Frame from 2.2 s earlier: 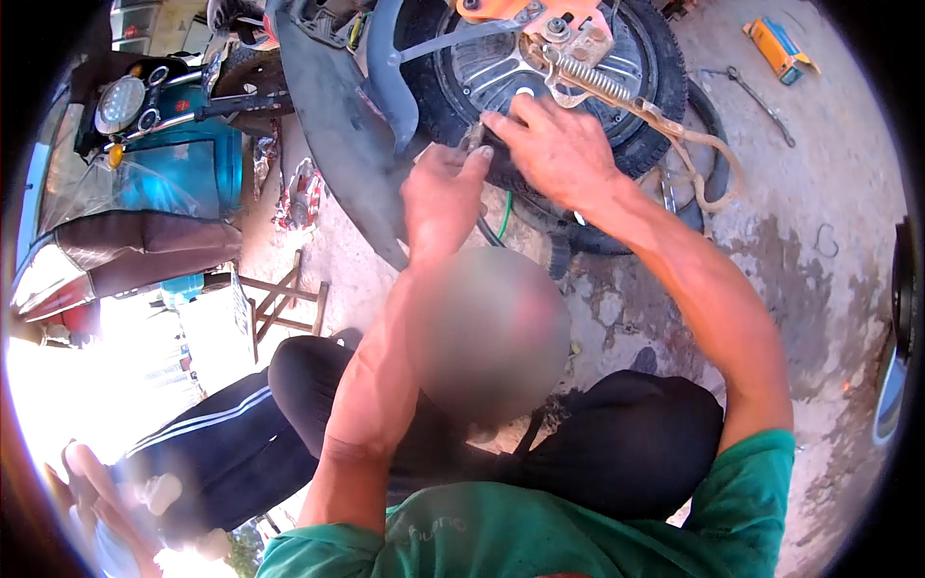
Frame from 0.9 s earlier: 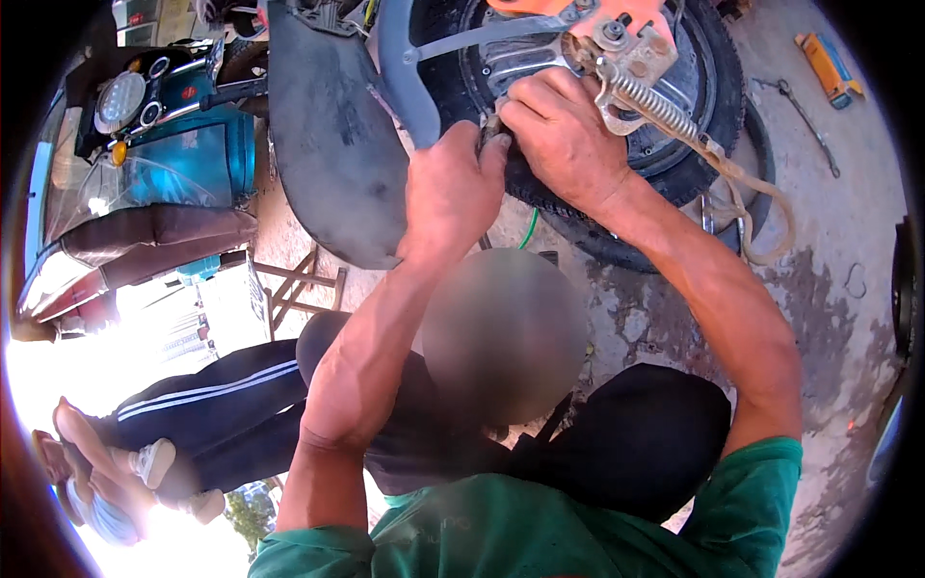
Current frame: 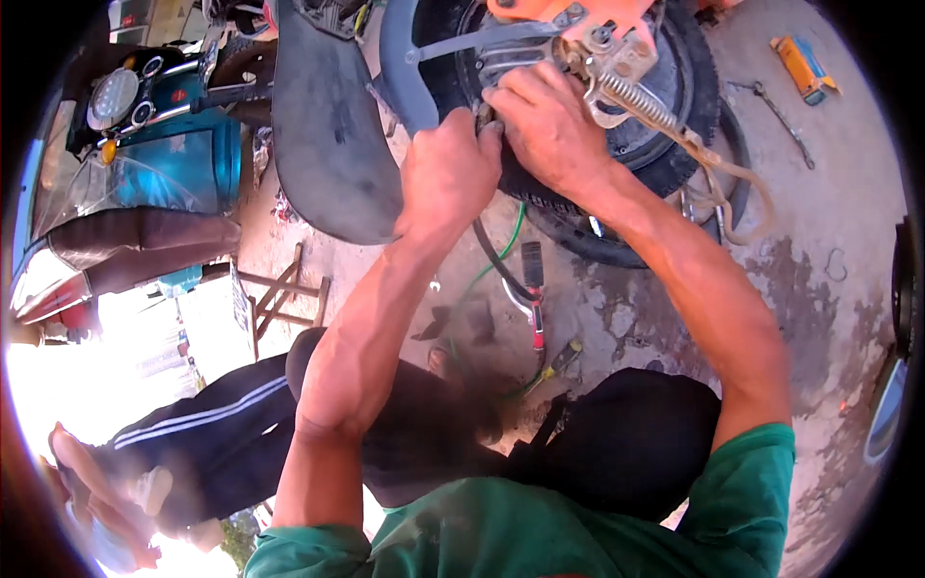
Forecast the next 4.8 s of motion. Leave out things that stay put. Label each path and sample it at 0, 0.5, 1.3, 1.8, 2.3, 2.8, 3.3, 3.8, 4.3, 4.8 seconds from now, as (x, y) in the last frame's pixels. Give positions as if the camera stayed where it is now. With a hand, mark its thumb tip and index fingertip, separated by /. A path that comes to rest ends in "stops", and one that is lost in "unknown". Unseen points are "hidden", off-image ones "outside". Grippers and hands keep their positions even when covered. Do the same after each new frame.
red tire inflator gun with gauge: (538, 315) (538, 315) (553, 320) (560, 327) (556, 327) (557, 324) (562, 323) (570, 330) (588, 332) (594, 337)
black air hose with metal chuck: (487, 249) (523, 240) (543, 230) (552, 237) (551, 235) (554, 234) (556, 228) (558, 208) (607, 208) (616, 210)
left hand: (489, 131)/(466, 140) (505, 139)/(471, 141) (510, 140)/(484, 113) (508, 139)/(482, 115) (506, 138)/(481, 114) (507, 132)/(479, 107) (505, 138)/(470, 114) (455, 123)/(478, 111) (479, 151)/(497, 131) (464, 119)/(494, 82)
right hand: (508, 120)/(496, 108) (530, 126)/(503, 107) (549, 308)/(568, 302) (543, 318)/(545, 328) (533, 321)/(538, 329) (536, 320)/(541, 333) (543, 315)/(543, 324) (551, 319)/(546, 323) (575, 317)/(573, 312) (583, 321)/(578, 320)

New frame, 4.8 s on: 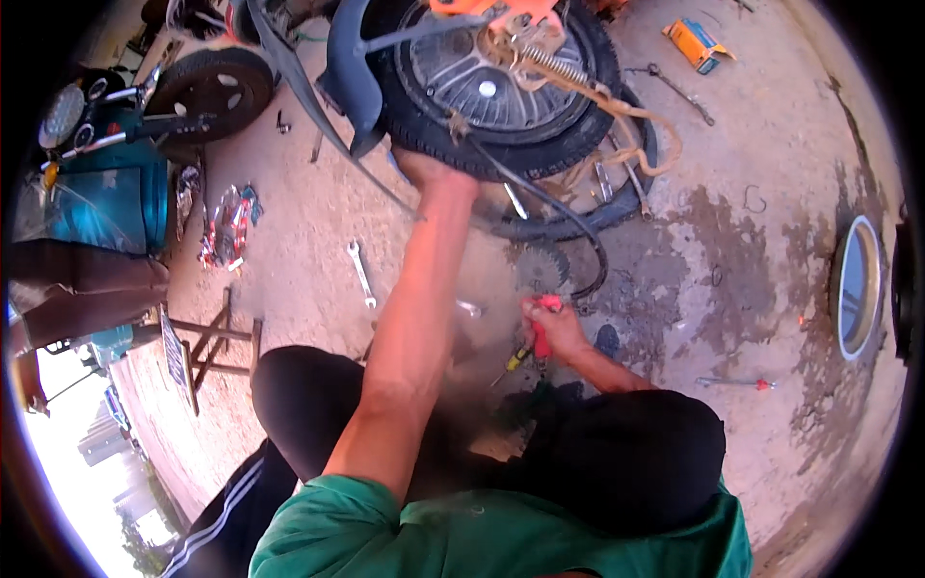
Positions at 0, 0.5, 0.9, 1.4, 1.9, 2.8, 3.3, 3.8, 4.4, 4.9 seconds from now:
red tire inflator gun with gauge: (545, 312) (543, 298) (529, 311) (521, 296) (521, 296) (521, 296) (521, 296) (521, 296) (521, 296) (533, 298)
black air hose with metal chuck: (543, 195) (579, 185) (587, 187) (596, 250) (590, 255) (575, 252) (584, 255) (576, 254) (596, 252) (598, 254)
left hand: (402, 116)/(428, 84) (465, 178)/(490, 165) (553, 277)/(531, 258) (502, 207)/(502, 208) (460, 169)/(449, 153) (490, 195)/(489, 131) (500, 194)/(494, 130) (500, 198)/(496, 135) (510, 257)/(498, 202) (552, 315)/(514, 289)
right hand: (529, 305)/(524, 306) (532, 287)/(527, 289) (534, 323)/(540, 306) (517, 168)/(553, 149) (521, 158)/(539, 143) (524, 156)/(540, 159) (527, 149)/(541, 158) (523, 150)/(545, 157) (514, 137)/(540, 148) (503, 138)/(531, 148)

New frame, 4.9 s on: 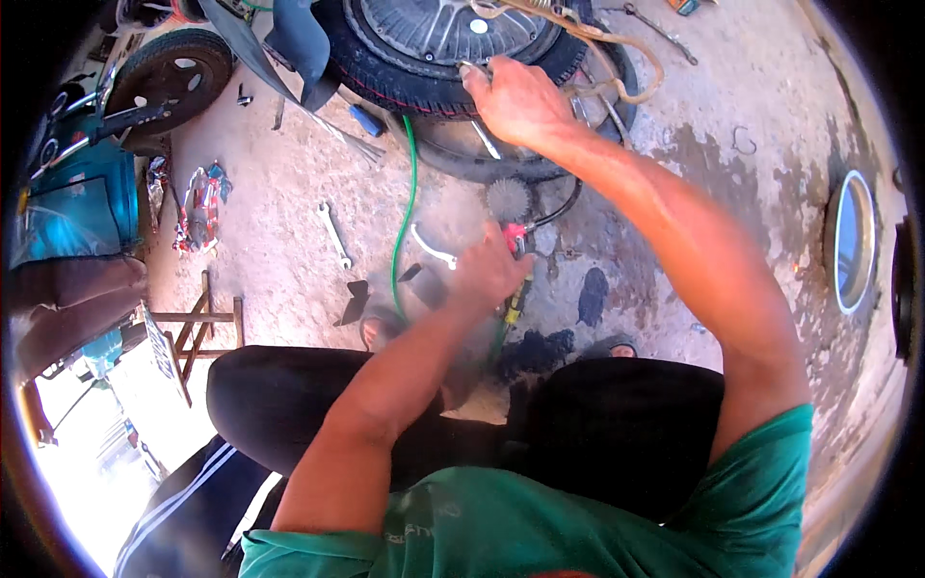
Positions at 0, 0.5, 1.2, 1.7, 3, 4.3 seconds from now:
black air hose with metal chuck: (577, 189) (578, 188) (578, 188) (580, 188) (578, 172) (591, 174)
left hand: (533, 260)/(491, 235) (522, 262)/(485, 234) (520, 266)/(489, 235) (524, 264)/(495, 237) (526, 261)/(499, 239) (369, 68)/(393, 33)
right hand: (463, 73)/(495, 84) (465, 75)/(492, 88) (466, 77)/(493, 87) (462, 73)/(499, 88) (510, 84)/(522, 82) (525, 89)/(538, 86)

